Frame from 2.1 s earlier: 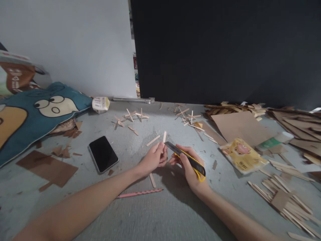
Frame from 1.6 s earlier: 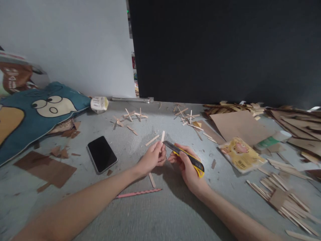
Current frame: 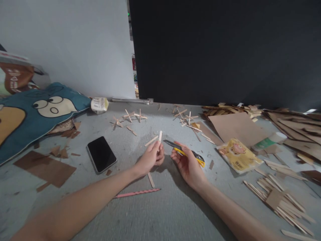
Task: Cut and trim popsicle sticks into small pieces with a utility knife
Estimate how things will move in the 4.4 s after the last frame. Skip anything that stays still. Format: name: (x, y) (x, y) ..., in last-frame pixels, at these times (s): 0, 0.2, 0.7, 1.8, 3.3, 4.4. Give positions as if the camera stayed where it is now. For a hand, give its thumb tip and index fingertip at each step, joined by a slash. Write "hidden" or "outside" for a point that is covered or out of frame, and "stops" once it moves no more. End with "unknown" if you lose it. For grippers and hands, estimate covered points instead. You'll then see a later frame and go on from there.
yellow and black utility knife: (187, 153) (190, 155) (187, 155) (182, 165) (183, 163) (186, 161)
wooden popsicle stick: (160, 138) (161, 138) (162, 138) (173, 147) (172, 146) (175, 146)
left hand: (191, 139)/(189, 149) (191, 139)/(190, 150) (192, 141)/(191, 151) (200, 150)/(195, 162) (199, 148)/(195, 160) (200, 158)/(202, 161)
right hand: (210, 146)/(204, 143) (212, 147)/(207, 143) (208, 148)/(203, 145) (202, 152)/(200, 155) (202, 152)/(202, 150) (202, 151)/(201, 155)

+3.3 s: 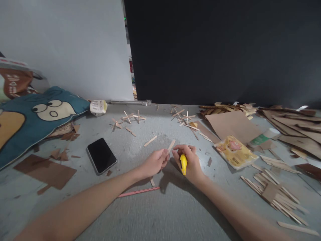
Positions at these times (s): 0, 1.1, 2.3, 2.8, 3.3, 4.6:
yellow and black utility knife: (183, 163) (185, 160) (193, 168) (189, 171) (192, 170) (194, 159)
wooden popsicle stick: (171, 147) (174, 147) (170, 142) stops
left hand: (197, 147)/(195, 160) (200, 158)/(201, 161) (195, 149)/(196, 154) (194, 149)/(194, 156) (194, 150)/(193, 156) (197, 144)/(195, 152)
right hand: (201, 151)/(201, 150) (201, 150)/(200, 155) (206, 155)/(201, 151) (204, 157)/(199, 153) (204, 154)/(202, 153) (207, 147)/(203, 147)

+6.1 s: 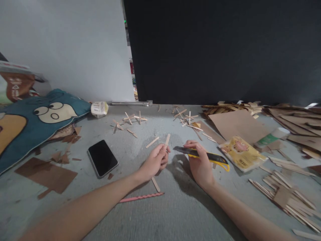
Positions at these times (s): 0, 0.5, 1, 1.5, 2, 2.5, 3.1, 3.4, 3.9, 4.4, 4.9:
yellow and black utility knife: (203, 156) (183, 169) (181, 170) (178, 172) (185, 163) (179, 167) (180, 168) (183, 167) (188, 168) (189, 168) (189, 165)
wooden popsicle stick: (168, 141) (177, 145) (176, 145) (167, 141) (179, 147) (177, 146) (177, 146) (176, 147) (176, 147) (176, 148) (184, 172)
left hand: (197, 145)/(197, 153) (203, 156)/(205, 158) (202, 157)/(206, 156) (198, 149)/(199, 153) (201, 156)/(204, 162) (203, 155)/(206, 161) (204, 154)/(207, 153) (204, 154)/(207, 151) (205, 154)/(204, 149) (205, 155)/(197, 158) (205, 170)/(203, 173)
right hand: (225, 144)/(214, 149) (205, 153)/(201, 153) (204, 154)/(202, 155) (203, 156)/(201, 160) (204, 150)/(205, 157) (203, 153)/(202, 156) (204, 155)/(203, 158) (205, 153)/(204, 156) (204, 153)/(201, 154) stops

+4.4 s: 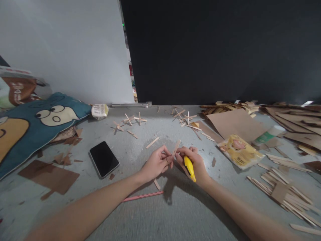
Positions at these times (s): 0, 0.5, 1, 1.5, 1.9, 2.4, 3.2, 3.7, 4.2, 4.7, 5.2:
yellow and black utility knife: (190, 168) (189, 165) (202, 172) (195, 174) (195, 174) (196, 170) (184, 173) (188, 174) (184, 178) (191, 172) (193, 166)
wooden popsicle stick: (176, 148) (185, 172) (164, 141) (169, 144) (171, 144) (174, 145) (170, 143) (173, 144) (173, 144) (173, 145) (170, 142)
left hand: (205, 154)/(197, 157) (205, 169)/(203, 172) (198, 147)/(196, 148) (201, 151)/(199, 153) (200, 151)/(198, 155) (200, 151)/(199, 156) (198, 149)/(199, 148) (198, 150)/(200, 149) (198, 152)/(200, 152) (198, 148)/(198, 153) (197, 146)/(196, 150)
right hand: (203, 153)/(201, 155) (205, 152)/(202, 153) (222, 158)/(209, 148) (208, 158)/(201, 152) (209, 157)/(201, 152) (210, 154)/(203, 152) (200, 159)/(199, 152) (203, 158)/(203, 154) (201, 160)/(202, 161) (203, 157)/(205, 157) (203, 153)/(204, 153)

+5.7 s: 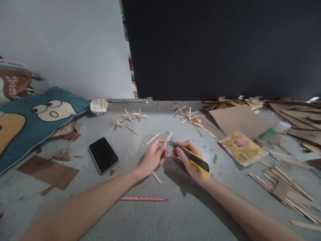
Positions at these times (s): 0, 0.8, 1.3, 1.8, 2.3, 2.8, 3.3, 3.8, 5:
yellow and black utility knife: (193, 159) (193, 157) (182, 164) (179, 164) (182, 164) (182, 164) (175, 165) (177, 165) (187, 162)
wooden popsicle stick: (169, 137) (168, 136) (175, 142) (174, 147) (177, 144) (177, 144) (177, 144) (172, 140) (174, 143)
left hand: (197, 141)/(194, 144) (196, 140)/(195, 143) (199, 146)/(200, 150) (199, 148)/(202, 151) (199, 149)/(202, 151) (199, 149)/(202, 152) (199, 146)/(201, 152) (198, 143)/(198, 149) (205, 149)/(203, 157)

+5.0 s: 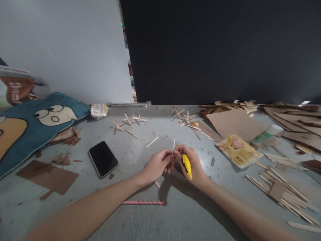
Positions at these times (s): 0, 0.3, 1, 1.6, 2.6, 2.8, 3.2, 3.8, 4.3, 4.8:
yellow and black utility knife: (187, 165) (185, 170) (183, 162) (192, 159) (183, 155) (177, 152) (173, 160) (176, 158) stops
wooden popsicle stick: (174, 147) (165, 141) (174, 146) (177, 148) (171, 151) (161, 150) stops
wooden popsicle stick: (152, 143) (152, 143) (152, 143) (152, 143) (154, 147) (157, 147) (156, 160) (157, 162) (157, 164) (164, 162)
pink pencil: (143, 203) (143, 203) (143, 203) (143, 203) (143, 203) (143, 203) (143, 203) (131, 202) (163, 179) (176, 145)
left hand: (204, 153)/(202, 160) (197, 146)/(196, 156) (201, 151)/(203, 158) (201, 153)/(202, 163) (180, 145)/(181, 147) (182, 144)/(185, 147) (186, 153)/(188, 156) (192, 161)/(196, 156) (191, 167)/(198, 164) (197, 169)/(201, 164)
right hand: (203, 150)/(203, 155) (199, 154)/(200, 159) (201, 149)/(202, 150) (206, 146)/(207, 153) (206, 145)/(205, 149) (208, 149)/(205, 137) (211, 154)/(205, 154) (173, 206)/(176, 197) (211, 173)/(210, 179) (208, 144)/(214, 149)

